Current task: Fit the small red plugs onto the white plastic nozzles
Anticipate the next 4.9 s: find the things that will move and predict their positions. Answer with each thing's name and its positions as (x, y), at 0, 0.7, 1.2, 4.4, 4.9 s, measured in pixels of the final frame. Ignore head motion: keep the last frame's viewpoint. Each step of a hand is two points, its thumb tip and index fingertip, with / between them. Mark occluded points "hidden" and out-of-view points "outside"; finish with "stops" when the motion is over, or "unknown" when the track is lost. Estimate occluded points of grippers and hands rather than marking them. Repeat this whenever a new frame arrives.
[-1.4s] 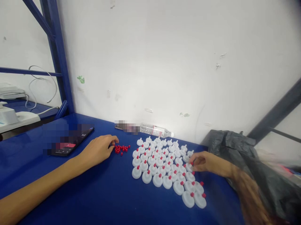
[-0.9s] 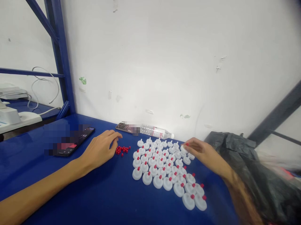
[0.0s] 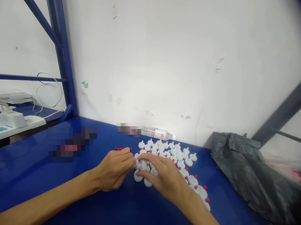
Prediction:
white plastic nozzle: (142, 165) (193, 160) (191, 169) hidden hidden
white plastic nozzle: hidden hidden hidden (153, 194) (191, 169)
left hand: (130, 164)/(126, 171) (118, 141)/(120, 142) (113, 146)/(117, 145) unknown
right hand: (141, 171)/(136, 160) (191, 156)/(193, 158) (190, 161)/(192, 164) (142, 215)/(147, 177) (186, 170)/(181, 164)

